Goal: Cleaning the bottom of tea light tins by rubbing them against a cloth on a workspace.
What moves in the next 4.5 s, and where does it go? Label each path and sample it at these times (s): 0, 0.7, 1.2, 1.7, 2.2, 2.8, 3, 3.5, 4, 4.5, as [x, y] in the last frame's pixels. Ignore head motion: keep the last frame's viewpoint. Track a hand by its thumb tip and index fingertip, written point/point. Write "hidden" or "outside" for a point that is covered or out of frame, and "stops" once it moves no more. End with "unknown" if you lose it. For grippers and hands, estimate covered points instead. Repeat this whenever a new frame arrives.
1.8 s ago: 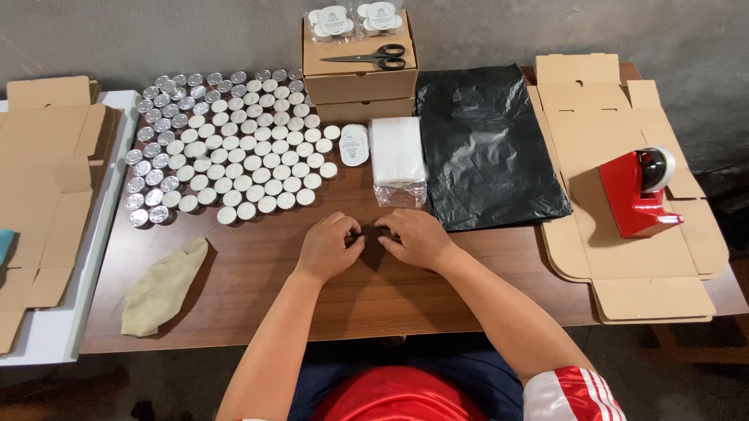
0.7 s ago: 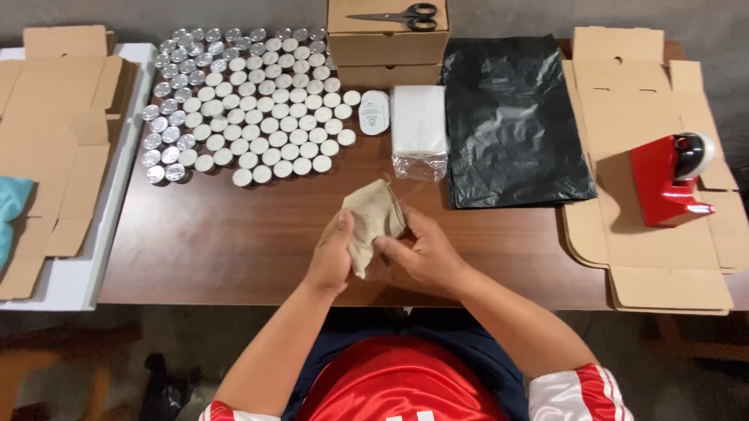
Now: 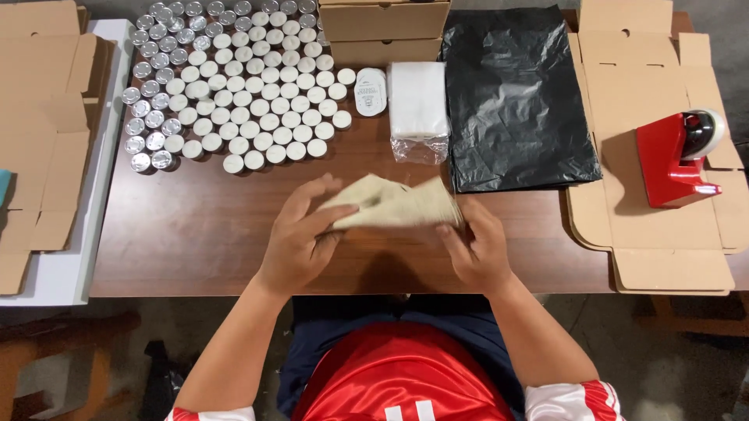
beige cloth: [392, 205] [378, 238] [385, 249] [383, 240] [384, 237] [387, 233] [384, 237] [357, 234] stops
left hand: [344, 222]/[353, 209] [339, 220]/[329, 191] [342, 244]/[348, 253] [341, 216]/[320, 194] [382, 251]/[378, 216] [394, 271]/[377, 206] [394, 278]/[370, 206] [367, 270]/[338, 203] [382, 269]/[354, 198] [375, 256]/[343, 199]
right hand: [443, 223]/[445, 218] [435, 228]/[451, 195] [423, 241]/[420, 239] [431, 214]/[442, 181] [392, 259]/[397, 215] [386, 261]/[407, 208] [411, 258]/[425, 206] [397, 264]/[407, 215] [394, 212]/[393, 180] [343, 131]/[348, 124]

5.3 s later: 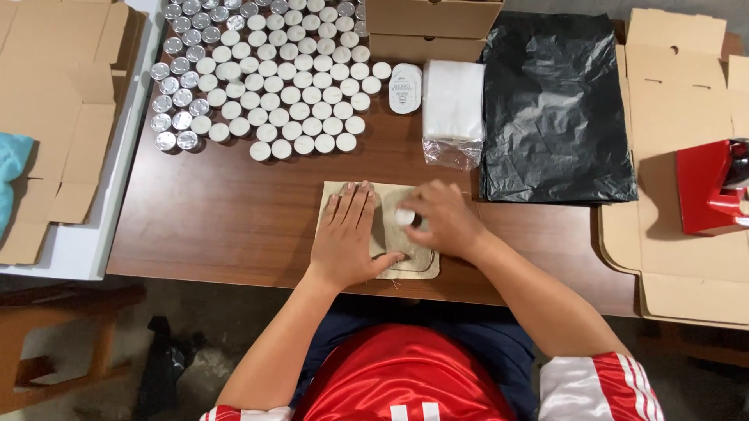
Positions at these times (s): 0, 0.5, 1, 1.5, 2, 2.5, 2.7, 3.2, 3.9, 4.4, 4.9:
tea light in metal tin: [405, 216] [406, 202] [398, 224] [395, 227] [410, 201] [401, 211] [396, 220] [392, 231] [394, 228] [392, 216] [387, 204]
right hand: [401, 228]/[399, 210] [402, 214]/[403, 195] [392, 234]/[392, 213] [392, 240]/[389, 219] [406, 210]/[407, 191] [394, 227]/[396, 202] [395, 232]/[394, 208] [393, 241]/[392, 218] [391, 241]/[396, 219] [389, 229]/[390, 207] [393, 224]/[391, 194]

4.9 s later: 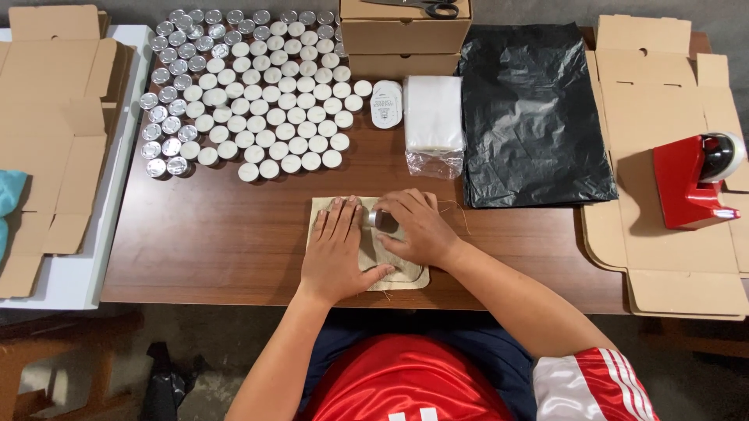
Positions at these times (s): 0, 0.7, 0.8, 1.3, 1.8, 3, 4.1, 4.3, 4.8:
tea light in metal tin: [373, 219] [384, 211] [383, 210] [379, 242] [380, 212] [381, 218] [383, 220] stops
right hand: [381, 237]/[377, 208] [381, 217]/[385, 202] [382, 213]/[383, 200] [376, 254]/[377, 234] [380, 221]/[379, 203] [378, 229]/[381, 208] [380, 221]/[379, 209] [377, 231]/[379, 209] [381, 221]/[378, 213]

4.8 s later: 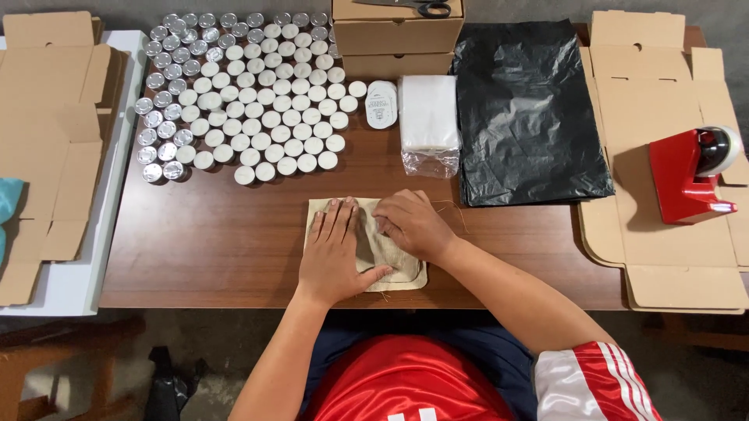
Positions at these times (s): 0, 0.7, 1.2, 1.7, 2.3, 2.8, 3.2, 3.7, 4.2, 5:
tea light in metal tin: [380, 223] [377, 214] [379, 232] [383, 246] [378, 236] [391, 237] [388, 225] [458, 177] [448, 168] [444, 197]
right hand: [377, 222]/[374, 214] [375, 224]/[376, 200] [371, 241]/[373, 225] [377, 256]/[373, 242] [372, 247]/[372, 232] [385, 248]/[384, 231] [384, 234]/[383, 219] [474, 180]/[455, 157] [461, 173]/[443, 156] [449, 179]/[427, 188]

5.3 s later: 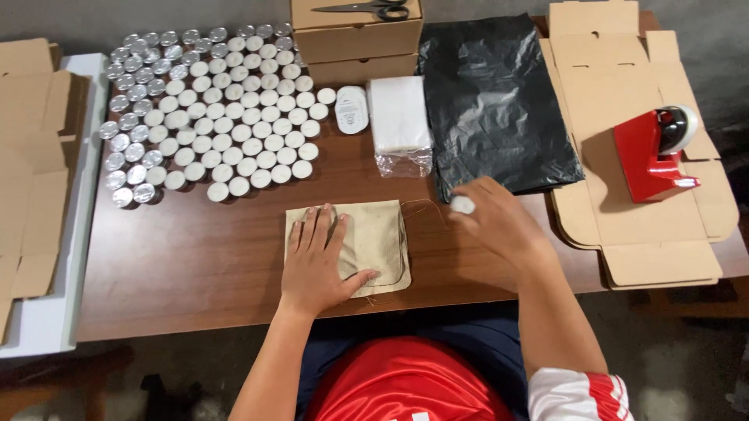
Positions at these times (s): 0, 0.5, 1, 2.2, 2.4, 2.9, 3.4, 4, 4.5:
tea light in metal tin: [462, 205] [542, 207] stops
tea light in metal tin: [302, 170] [302, 170] [302, 170] [358, 243] [358, 235] [366, 233] [361, 231] [368, 211] [353, 227]
right hand: [453, 215]/[460, 193] [528, 212]/[544, 198] [320, 182]/[311, 170] [353, 254]/[349, 238] [354, 246]/[349, 229] [358, 243]/[357, 227] [359, 242]/[355, 225] [359, 220]/[362, 202] [353, 247]/[353, 225]

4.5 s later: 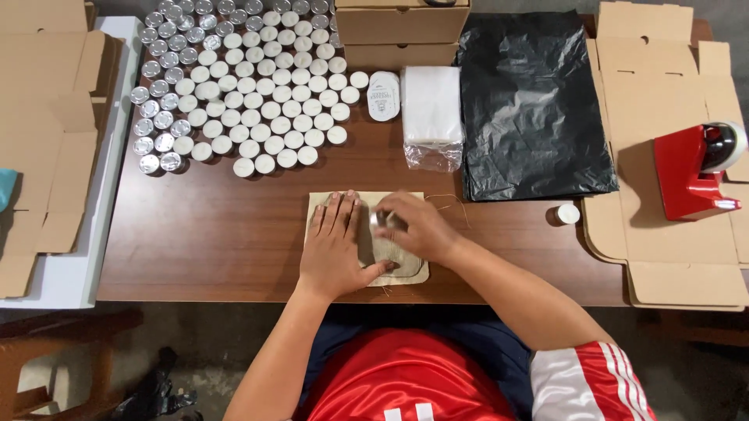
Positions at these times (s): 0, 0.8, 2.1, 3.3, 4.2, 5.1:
tea light in metal tin: [377, 219] [380, 214] [380, 215] [375, 246] [374, 215] [376, 215]
right hand: [375, 239]/[376, 216] [378, 216]/[378, 210] [377, 209]/[377, 203] [372, 257]/[372, 239] [371, 215]/[372, 210] [373, 224]/[375, 206]

